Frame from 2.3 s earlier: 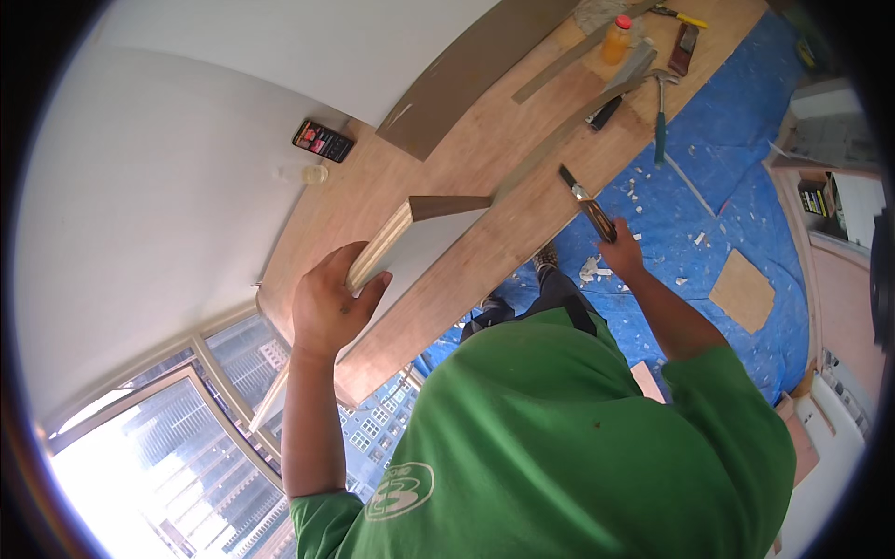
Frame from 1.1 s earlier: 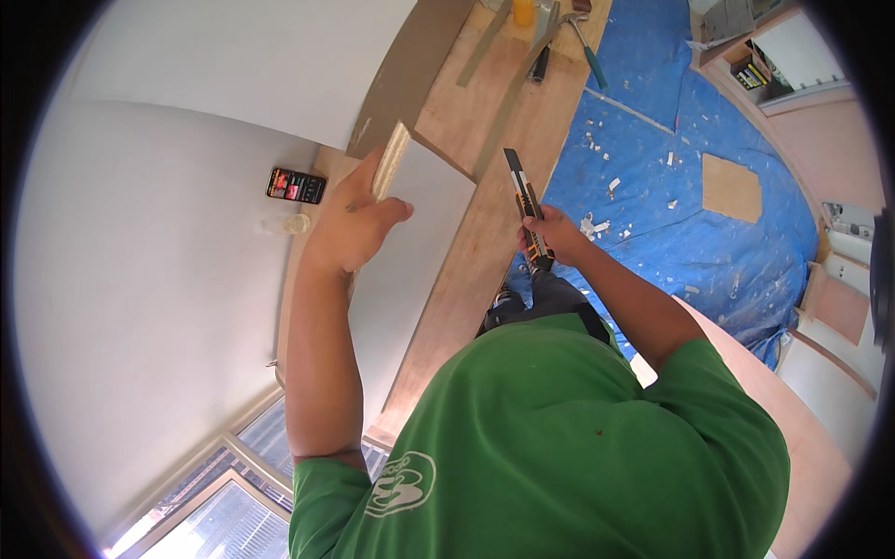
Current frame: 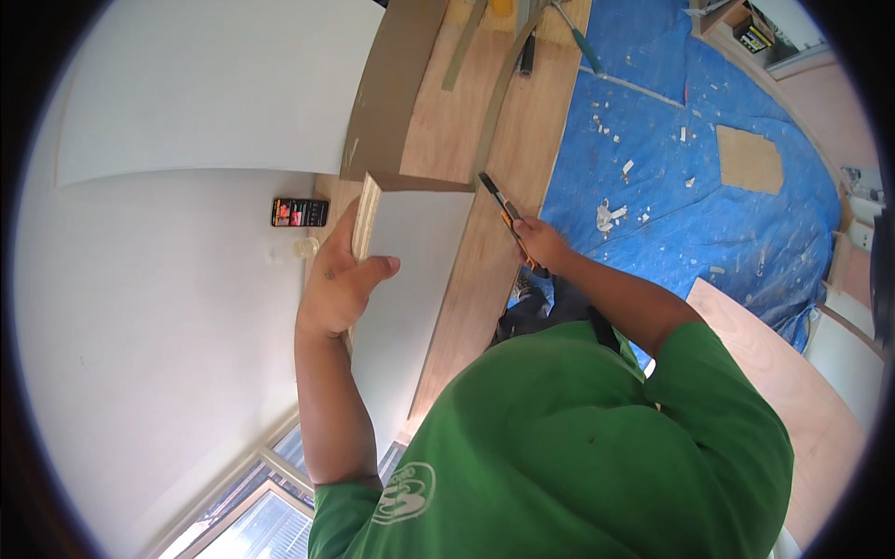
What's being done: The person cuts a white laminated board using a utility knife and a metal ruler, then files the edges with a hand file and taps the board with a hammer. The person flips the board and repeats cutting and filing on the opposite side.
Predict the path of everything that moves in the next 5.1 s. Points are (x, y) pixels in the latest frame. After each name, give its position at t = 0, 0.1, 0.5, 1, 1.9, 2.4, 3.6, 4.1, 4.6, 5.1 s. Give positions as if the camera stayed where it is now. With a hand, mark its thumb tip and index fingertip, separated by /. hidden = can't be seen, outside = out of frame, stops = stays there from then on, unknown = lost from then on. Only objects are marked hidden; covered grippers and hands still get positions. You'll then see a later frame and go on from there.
right hand: (513, 221)/(515, 236) (516, 221)/(517, 236) (523, 217)/(522, 231) (525, 216)/(523, 229) (505, 231)/(508, 230) (506, 233)/(506, 223) (509, 244)/(511, 223) (514, 254)/(515, 234) (505, 232)/(505, 217) (502, 229)/(502, 215)

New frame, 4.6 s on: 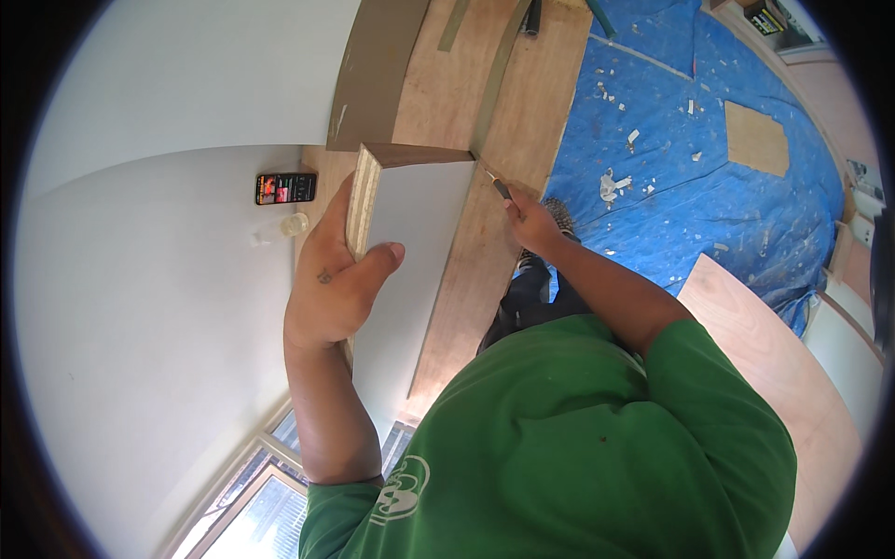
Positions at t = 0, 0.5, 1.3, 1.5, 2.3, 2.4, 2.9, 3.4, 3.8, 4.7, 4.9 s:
white laminated board: (399, 279) (398, 280) (400, 287) (403, 289) (401, 290) (405, 295) (410, 288) (407, 287) (405, 294) (403, 241) (396, 266)
black and orange utility knife: (503, 191) (501, 188) (516, 210) (508, 195) (511, 201) (513, 207) (503, 187) (501, 188) (513, 203) (489, 91) (463, 75)
left hand: (390, 251)/(371, 176) (394, 253)/(376, 178) (399, 246)/(378, 172) (398, 250)/(376, 173) (401, 254)/(379, 172) (404, 259)/(384, 177) (406, 258)/(386, 178) (399, 255)/(382, 174) (400, 258)/(386, 167) (416, 242)/(384, 184) (419, 258)/(372, 210)
right hand: (508, 203)/(507, 186) (504, 199)/(504, 184) (520, 223)/(520, 203) (511, 209)/(512, 192) (514, 215)/(516, 200) (516, 218)/(517, 204) (504, 197)/(504, 184) (505, 200)/(503, 185) (516, 212)/(517, 203) (511, 101)/(500, 84) (485, 82)/(469, 72)

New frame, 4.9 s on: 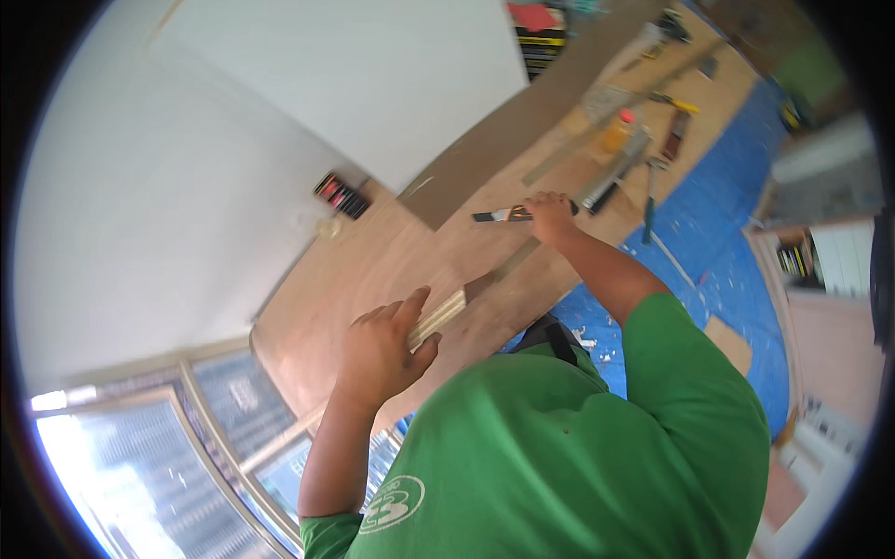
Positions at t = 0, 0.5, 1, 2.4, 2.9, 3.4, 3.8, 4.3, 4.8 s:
white laminated board: (417, 335) (332, 399) (322, 408) (362, 365) (370, 362) (379, 384) (231, 361) (273, 424) (296, 398)
left hand: (433, 340)/(422, 292) (400, 349)/(367, 327) (352, 344)/(342, 341) (380, 345)/(343, 337) (372, 368)/(346, 351) (361, 412)/(357, 395) (239, 464)/(231, 457) (178, 472)/(181, 466) (181, 440)/(184, 443)
right hand: (534, 222)/(528, 207) (527, 204)/(519, 184) (555, 233)/(551, 219) (561, 248)/(558, 242) (561, 255)/(559, 251) (565, 250)/(565, 247) (558, 247)/(555, 243) (441, 356)/(470, 371) (412, 326)/(416, 341)

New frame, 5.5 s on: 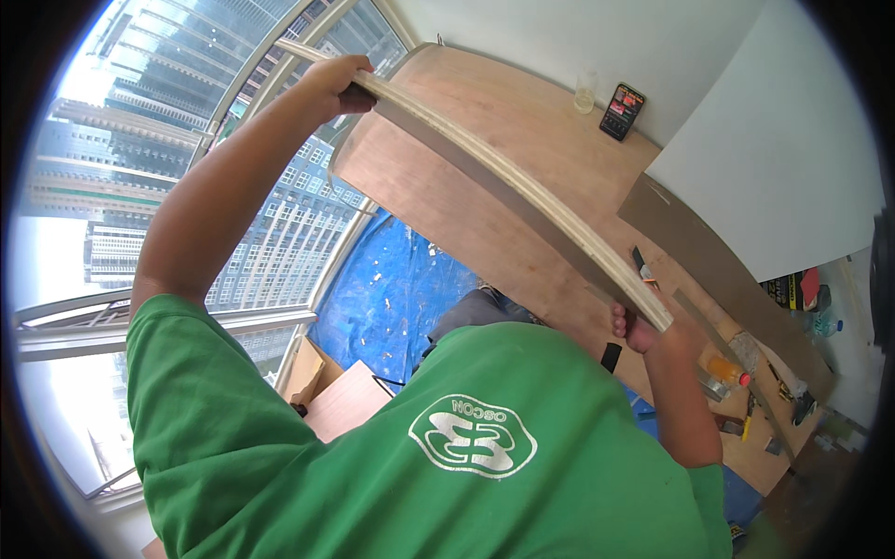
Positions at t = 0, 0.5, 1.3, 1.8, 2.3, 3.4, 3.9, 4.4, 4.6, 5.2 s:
white laminated board: (496, 175) (474, 210) (481, 217) (453, 213) (443, 210) (456, 230) (509, 197) (518, 193) (520, 194) (527, 196)
black and orange utility knife: (649, 278) (649, 278) (649, 278) (649, 278) (649, 278) (643, 285) (582, 293) (556, 277) stops
left hand: (372, 64)/(367, 75) (383, 95)/(377, 104) (360, 60)/(347, 36) (394, 40)/(383, 73) (390, 60)/(388, 73) (411, 55)/(400, 72) (462, 196)/(463, 140) (536, 284)/(549, 252) (534, 283)/(551, 251) (532, 277)/(554, 247)
right hand: (621, 268)/(616, 288) (593, 308)/(576, 308) (589, 316)/(579, 313) (646, 385)/(637, 390) (663, 379)/(656, 384) (638, 307)/(651, 291) (582, 313)/(582, 296) (561, 291)/(558, 280) stops

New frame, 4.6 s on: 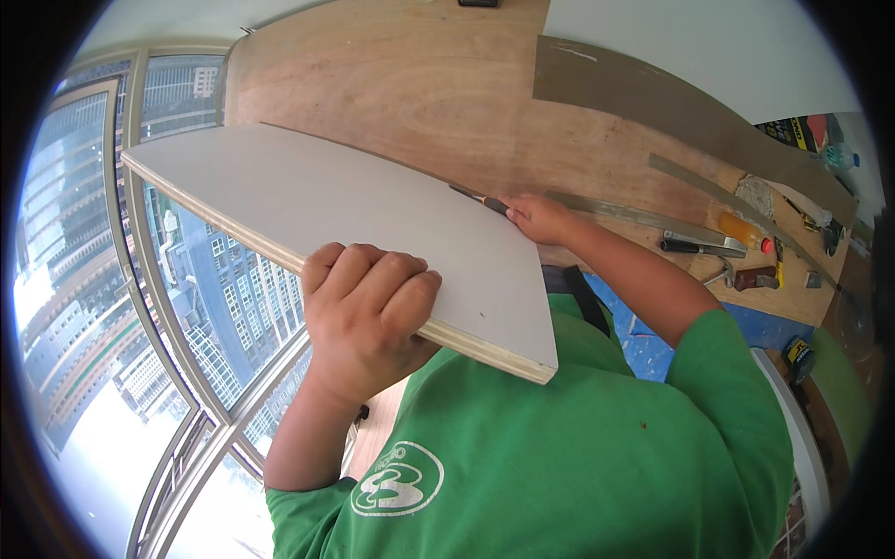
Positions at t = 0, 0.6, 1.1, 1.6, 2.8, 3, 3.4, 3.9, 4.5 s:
white laminated board: (354, 221) (364, 218) (371, 214) (370, 216) (292, 219) (297, 218) (312, 221) (321, 220) (304, 224)
black and orange utility knife: (494, 205) (499, 208) (535, 226) (573, 246) (392, 159) (393, 160) (483, 195) (474, 187) (381, 155)
left hand: (437, 312)/(428, 283) (432, 305)/(430, 276) (431, 302)/(429, 274) (431, 302)/(426, 280) (431, 311)/(429, 312) (434, 310)/(430, 312) (434, 313)/(423, 315) (427, 310)/(425, 311) (428, 300)/(428, 321)
right hand: (508, 213)/(500, 201) (512, 214)/(504, 202) (551, 237)/(541, 221) (586, 256)/(573, 239) (392, 160)/(397, 161) (401, 164)/(403, 162) (487, 197)/(486, 195) (478, 190)/(472, 182) (382, 158)/(382, 153)

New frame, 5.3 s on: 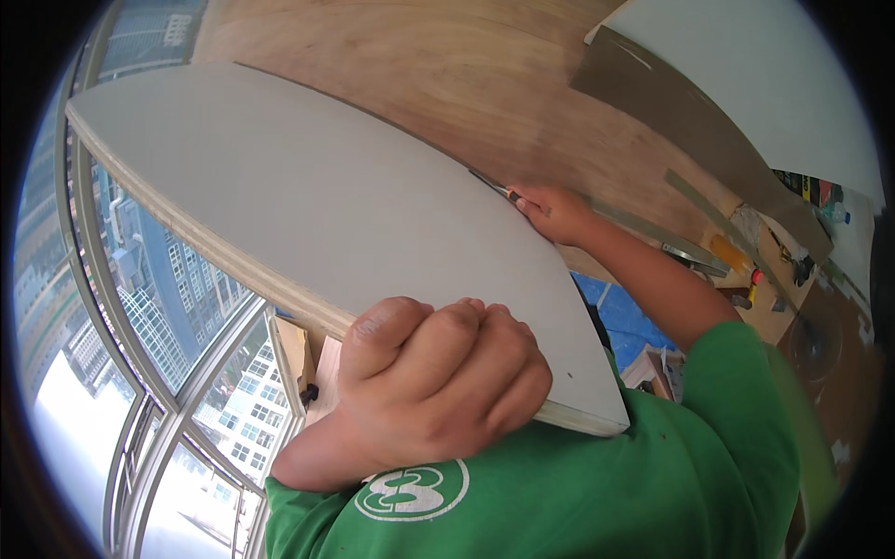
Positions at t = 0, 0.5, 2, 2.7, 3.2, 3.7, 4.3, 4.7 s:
white laminated board: (343, 210) (363, 218) (353, 225) (414, 246) (401, 257) (438, 267) (437, 272) (393, 265)
black and orange utility knife: (512, 197) (567, 240) (508, 195) (570, 248) (598, 266) (619, 214) (617, 225) (623, 210)
left hand: (491, 352)/(502, 353) (485, 342)/(500, 351) (486, 351)/(496, 365) (515, 364)/(524, 368) (504, 366)/(521, 372) (520, 367)/(558, 343) (516, 354)/(552, 329) (436, 322)/(444, 291)
right hand: (521, 203)/(511, 190) (576, 249)/(566, 233) (514, 201)/(521, 209) (575, 251)/(579, 257) (597, 270)/(601, 276) (619, 205)/(609, 220) (611, 218)/(604, 230) (616, 220)/(614, 218)

